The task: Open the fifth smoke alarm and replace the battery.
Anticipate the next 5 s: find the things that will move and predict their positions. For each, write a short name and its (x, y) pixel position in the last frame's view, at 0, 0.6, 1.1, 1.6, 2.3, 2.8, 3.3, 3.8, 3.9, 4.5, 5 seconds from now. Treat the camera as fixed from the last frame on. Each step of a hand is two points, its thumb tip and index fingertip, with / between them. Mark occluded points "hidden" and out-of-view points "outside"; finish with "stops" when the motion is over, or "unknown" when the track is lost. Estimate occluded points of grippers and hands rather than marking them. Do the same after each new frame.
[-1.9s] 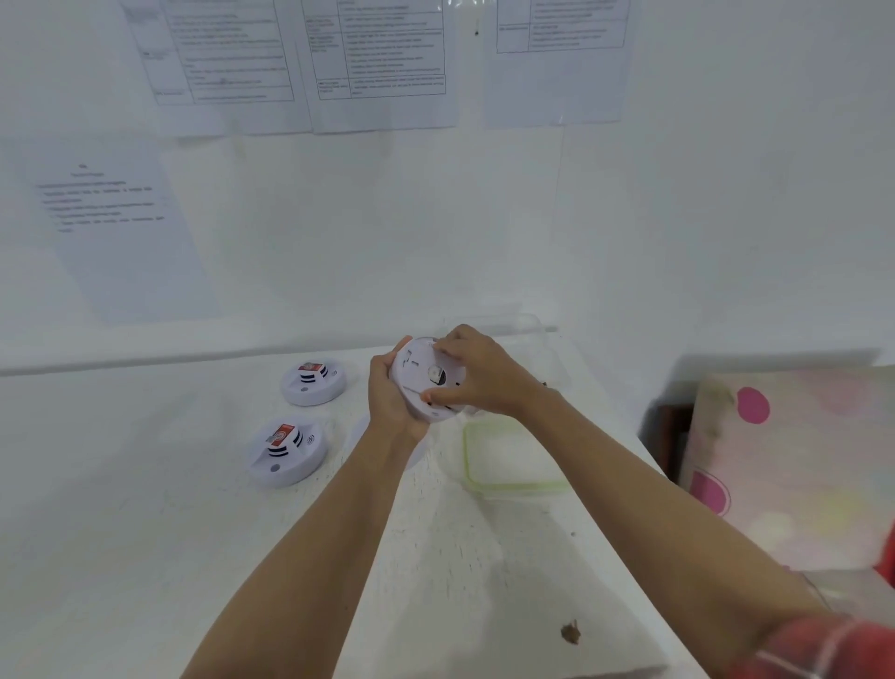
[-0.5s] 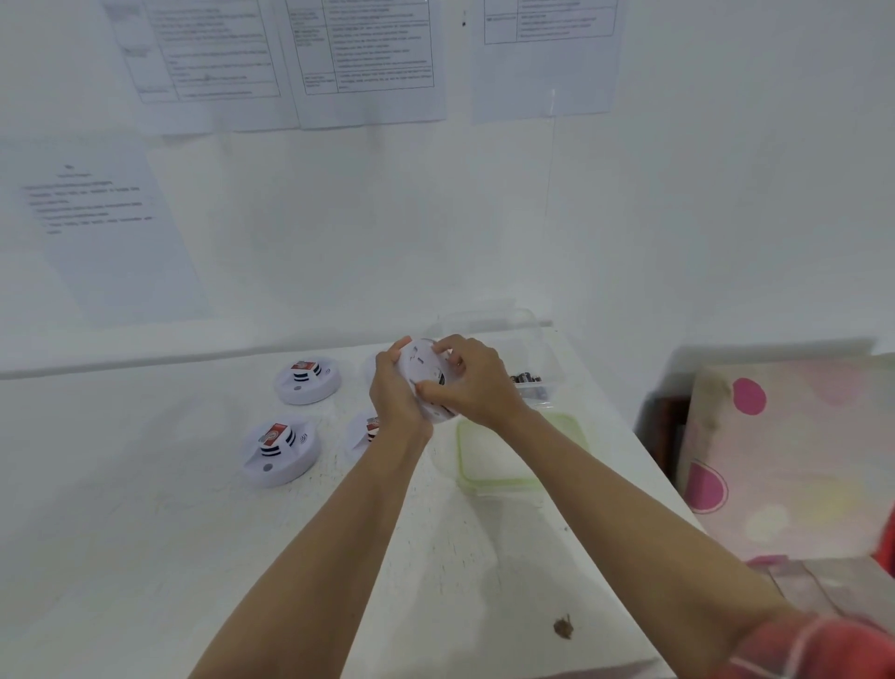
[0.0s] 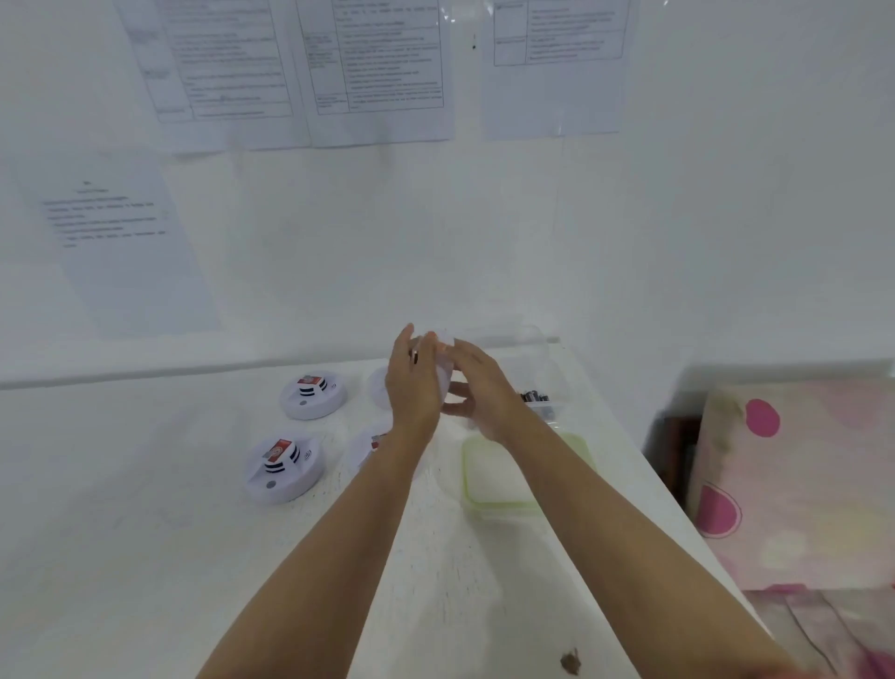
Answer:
white round smoke alarm: (438, 372) (365, 384) (229, 389) (202, 393) (200, 399) (206, 409) stops
left hand: (422, 336)/(413, 319) (333, 375)/(353, 362) (201, 373)/(229, 362) (178, 382)/(204, 372) (176, 386)/(204, 378) (174, 394)/(214, 392) (193, 402)/(224, 396) (188, 393)/(228, 395) (189, 392)/(226, 393) (186, 395)/(226, 395) (196, 403)/(218, 396)
right hand: (435, 350)/(426, 349) (368, 376)/(371, 352) (214, 412)/(245, 358) (180, 406)/(220, 368) (182, 413)/(212, 374) (215, 387)/(209, 395) (227, 397)/(224, 389) (222, 396)/(210, 394) stops

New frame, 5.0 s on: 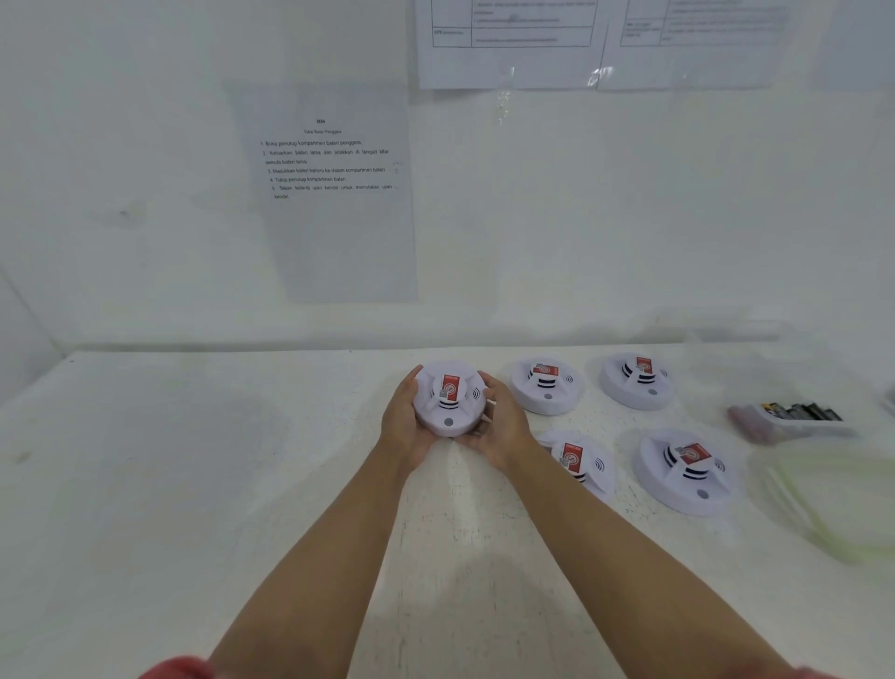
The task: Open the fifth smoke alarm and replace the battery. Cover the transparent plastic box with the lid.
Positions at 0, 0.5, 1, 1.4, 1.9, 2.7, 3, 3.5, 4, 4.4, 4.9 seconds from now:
clear lid with green rim: (852, 501) (852, 501) (852, 501) (852, 501) (852, 501) (852, 501) (852, 501) (841, 498) outside outside (778, 313)
left hand: (424, 388)/(449, 382) (421, 379)/(451, 380) (433, 382)/(447, 385) (425, 389)/(437, 383) (418, 399)/(431, 406) (684, 381)/(699, 389) (777, 452)/(783, 445) (766, 483)/(740, 463) (766, 473)/(819, 471) (804, 340)/(825, 333) (711, 325)/(684, 318)
right hand: (476, 391)/(466, 382) (478, 390)/(467, 383) (480, 396)/(463, 380) (489, 405)/(484, 405) (495, 412)/(490, 413) (778, 391)/(781, 396) outside outside outside outside (857, 315)/(844, 305)

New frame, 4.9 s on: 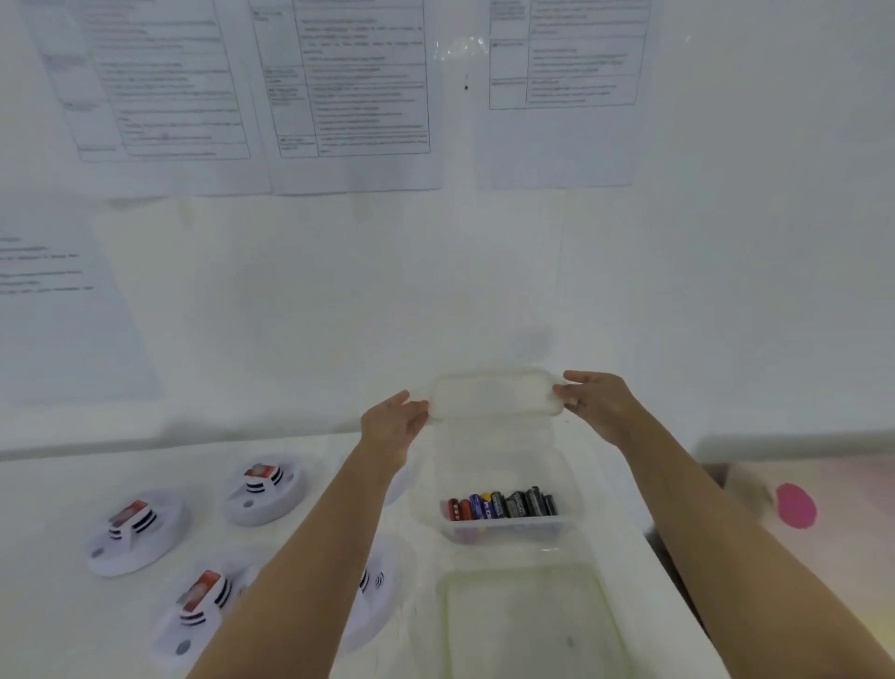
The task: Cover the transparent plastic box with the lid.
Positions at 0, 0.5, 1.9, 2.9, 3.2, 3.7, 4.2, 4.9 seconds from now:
clear lid with green rim: (494, 395) (491, 415) stops
left hand: (418, 413)/(412, 404) (435, 422)/(424, 408) (439, 422)/(425, 413) (462, 413)/(451, 394) (484, 443)/(465, 398) (482, 440)/(465, 396) (483, 439)/(464, 397) (404, 521)/(411, 527)
right hand: (555, 395)/(564, 382) (546, 414)/(551, 402) (538, 413)/(548, 404) (533, 406)/(525, 380) (497, 393)/(498, 379) (478, 400)/(489, 396) (479, 393)/(489, 387) (603, 530)/(604, 534)

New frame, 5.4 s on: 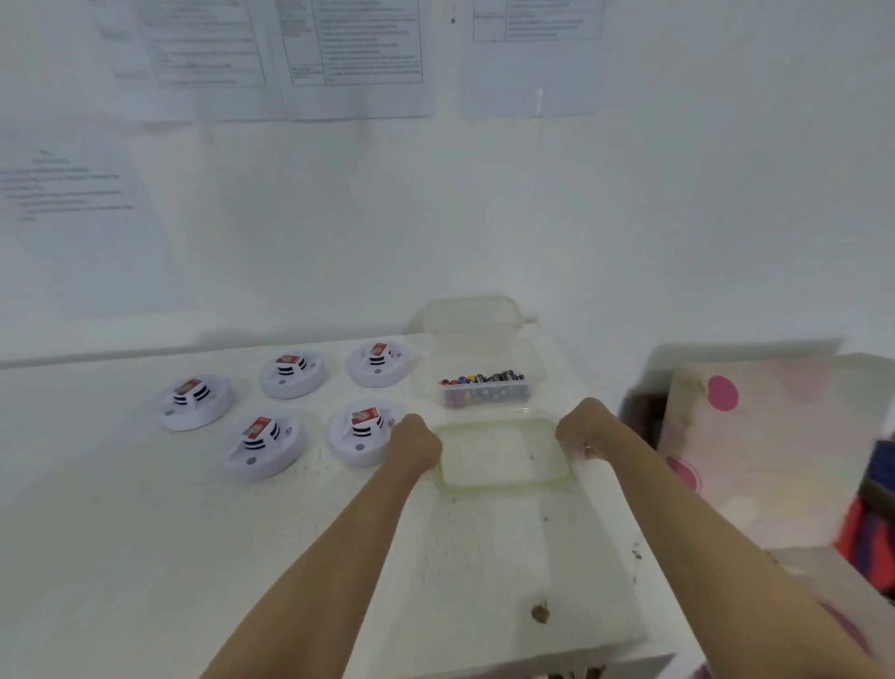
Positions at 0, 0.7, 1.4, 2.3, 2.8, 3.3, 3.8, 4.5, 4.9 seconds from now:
clear lid with green rim: (502, 454) (494, 331) (487, 350) (488, 361) stops
left hand: (425, 449)/(428, 449) (419, 334)/(425, 329) (409, 355)/(425, 341) (438, 350)/(425, 348) (443, 348)/(438, 355) (438, 348)/(434, 352) (443, 365)/(437, 363) (439, 355)/(418, 367) (448, 368)/(427, 373)
right hand: (572, 448)/(571, 434) (565, 332)/(560, 310) (549, 338)/(535, 330) (541, 350)/(535, 346) (534, 347)/(529, 345) (528, 344)/(521, 346) (531, 360)/(529, 357) (531, 357)/(564, 354) (532, 360)/(551, 361)

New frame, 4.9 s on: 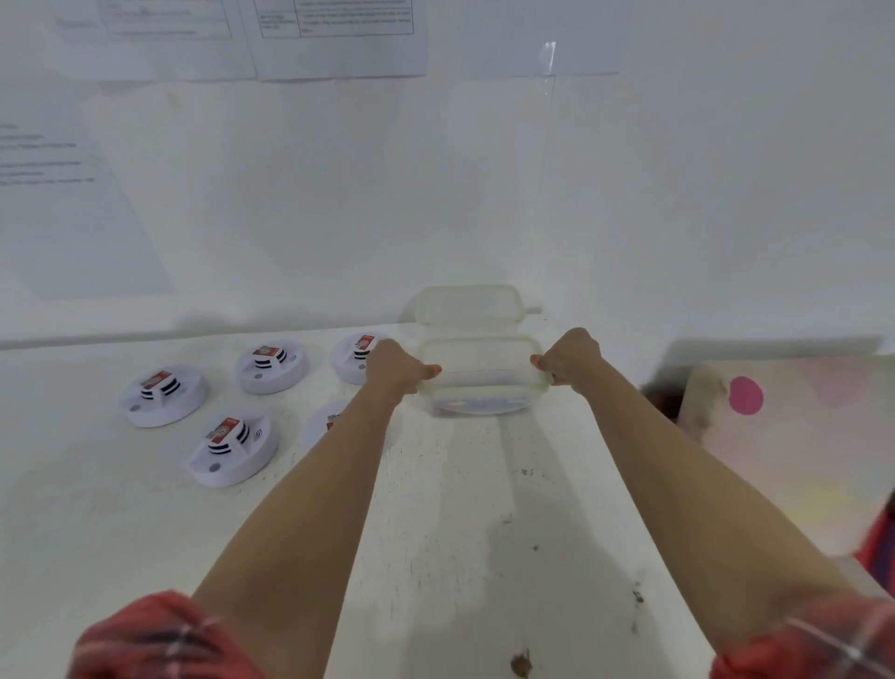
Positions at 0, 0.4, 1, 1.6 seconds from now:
left hand: (437, 367)/(412, 373) (456, 358)/(437, 332) (483, 401)/(479, 351) (471, 378)/(466, 349)
right hand: (532, 359)/(553, 362) (518, 344)/(524, 321) (462, 344)/(478, 355) (468, 332)/(470, 341)

